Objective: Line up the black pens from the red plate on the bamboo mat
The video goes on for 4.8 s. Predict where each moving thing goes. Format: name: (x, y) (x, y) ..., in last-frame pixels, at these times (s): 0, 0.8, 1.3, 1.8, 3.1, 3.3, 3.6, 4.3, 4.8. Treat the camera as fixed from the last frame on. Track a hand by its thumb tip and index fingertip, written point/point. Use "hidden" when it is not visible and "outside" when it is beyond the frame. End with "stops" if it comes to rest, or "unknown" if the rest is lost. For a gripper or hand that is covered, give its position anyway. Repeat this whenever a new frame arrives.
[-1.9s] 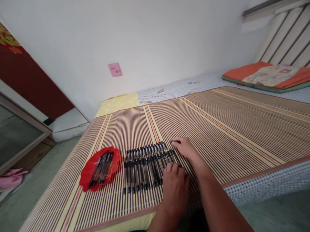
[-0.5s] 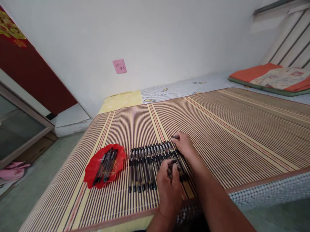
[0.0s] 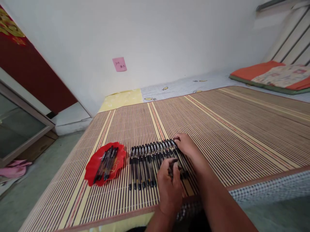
black pen: (172, 164) (181, 166) (184, 162) (184, 160) (185, 159) (185, 159) (185, 159) (182, 163) (182, 163)
left hand: (175, 163)/(179, 161) (182, 168)/(185, 167) (189, 176)/(191, 171) (193, 178)/(194, 170) (195, 183)/(197, 171) (196, 182)/(199, 173) (197, 182)/(201, 174) (200, 181)/(203, 180) (123, 165)/(124, 164)
right hand: (176, 139)/(173, 141) (180, 148)/(179, 149) (182, 147)/(180, 149) (181, 147)/(178, 149) (180, 147)/(177, 148) (180, 147)/(178, 148) (181, 147)/(179, 150) (181, 145)/(180, 149) (181, 130)/(179, 132)

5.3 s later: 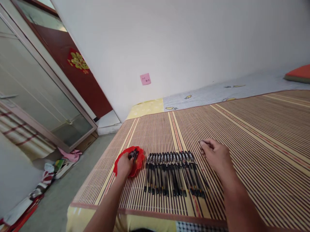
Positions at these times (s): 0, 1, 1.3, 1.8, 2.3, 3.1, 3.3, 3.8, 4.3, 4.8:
black pen: (132, 156) (185, 162) (181, 162) (177, 160) (175, 159) (178, 158) (179, 160) (184, 161) (183, 165) (183, 165)
pen cap: hidden (188, 150) (209, 143) (198, 152) (196, 155) hidden hidden hidden hidden hidden
left hand: (132, 158)/(132, 158) (194, 161)/(189, 166) (185, 157)/(183, 161) (181, 154)/(180, 156) (179, 153)/(179, 158) (186, 159)/(182, 160) (186, 160)/(182, 161) (186, 159)/(187, 162) stops
right hand: (201, 143)/(200, 144) (187, 148)/(190, 152) (207, 140)/(205, 141) (198, 152)/(199, 151) (198, 154)/(196, 154) (192, 145)/(189, 148) (183, 148)/(184, 151) (185, 147)/(186, 150) (184, 149)/(184, 151) (185, 150)/(183, 151)

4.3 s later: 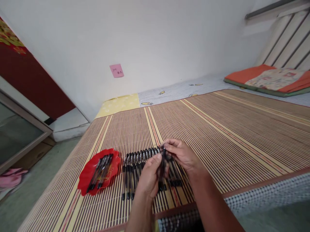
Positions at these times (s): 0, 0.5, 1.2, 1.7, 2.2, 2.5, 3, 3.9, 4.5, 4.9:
black pen: (162, 162) (162, 162) (162, 163) (159, 167) (152, 159) (160, 163) (166, 158) (178, 169) (184, 166) (180, 168)
pen ink refill: hidden hidden hidden (181, 138) (166, 143) (169, 144) (169, 152) hidden hidden hidden
left hand: (166, 154)/(166, 160) (166, 155)/(166, 160) (165, 155)/(164, 161) (163, 156)/(161, 165) (162, 154)/(158, 160) (161, 153)/(163, 161) (168, 155)/(174, 161) (180, 169)/(181, 166) (192, 183)/(191, 177) (185, 178)/(186, 172)
right hand: (162, 145)/(162, 147) (164, 146)/(161, 147) (165, 146)/(163, 146) (188, 129)/(188, 129) (169, 135)/(168, 133) (168, 136)/(167, 136) (163, 147)/(165, 150) (178, 150)/(179, 153) stops

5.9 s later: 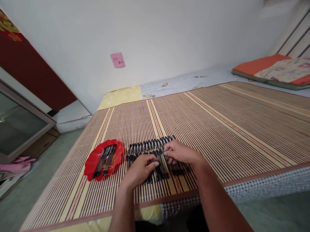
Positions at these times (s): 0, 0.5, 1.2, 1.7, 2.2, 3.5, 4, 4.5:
black pen: (178, 165) (178, 165) (185, 157) stops
left hand: (159, 163)/(159, 167) (162, 162)/(166, 162) (184, 173)/(189, 168) (187, 172)/(188, 167) (188, 172)/(188, 168) (195, 181)/(196, 171) unknown
right hand: (165, 153)/(166, 156) (172, 146)/(172, 150) (183, 147)/(183, 148) (177, 140)/(172, 138) (179, 140)/(172, 137) (182, 141)/(181, 145) (176, 133)/(176, 133) (177, 127)/(176, 127)

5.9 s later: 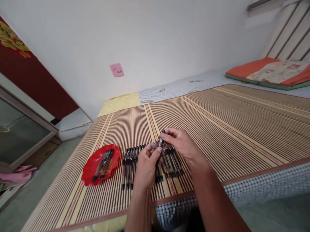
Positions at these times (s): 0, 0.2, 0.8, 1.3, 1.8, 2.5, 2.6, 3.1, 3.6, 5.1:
black pen: (160, 146) (161, 145) (151, 150) (153, 153) (155, 151) (158, 155) (158, 156) (147, 157) (149, 157) (164, 150)
pen cap: (162, 136) (164, 136) (164, 137) (169, 135) (169, 135) (171, 136) (172, 135) (187, 128) (185, 128) (180, 141)
pen ink refill: hidden hidden hidden hidden hidden hidden hidden (162, 139) (164, 144) (189, 157)
left hand: (164, 147)/(161, 150) (165, 148)/(163, 155) (155, 151)/(153, 149) (154, 150)/(157, 159) (156, 150)/(157, 160) (160, 151)/(158, 160) (159, 151)/(160, 163) (153, 151)/(153, 157) (151, 147)/(156, 155) (169, 149)/(169, 152)
right hand: (159, 135)/(163, 140) (165, 130)/(169, 136) (153, 139)/(156, 140) (156, 139)/(159, 140) (158, 140)/(159, 140) (160, 140)/(158, 138) (161, 138)/(159, 136) (177, 124)/(179, 125) (173, 126)/(171, 125) (178, 144)/(178, 145)

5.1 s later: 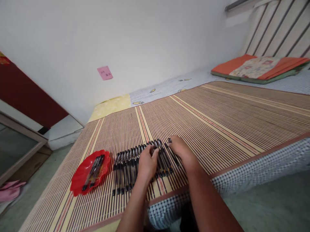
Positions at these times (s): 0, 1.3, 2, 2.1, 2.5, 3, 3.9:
black pen: (153, 151) (138, 156) (143, 158) (148, 157) (143, 156) (142, 155) (131, 158)
pen cap: (170, 140) (168, 141) (165, 134) (160, 142) (145, 146) (142, 146) (164, 138)
pen ink refill: (174, 157) (171, 162) (171, 162) (171, 162) hidden hidden hidden
left hand: (158, 149)/(159, 152) (142, 152)/(144, 154) (149, 153)/(151, 155) (152, 152)/(155, 153) (149, 153)/(146, 154) (146, 152)/(146, 153) (131, 148)/(131, 150)
right hand: (168, 144)/(169, 144) (168, 144)/(165, 145) (160, 131)/(156, 135) (155, 131)/(149, 137) (146, 137)/(143, 142) (143, 146)/(145, 145) (164, 139)/(164, 138)

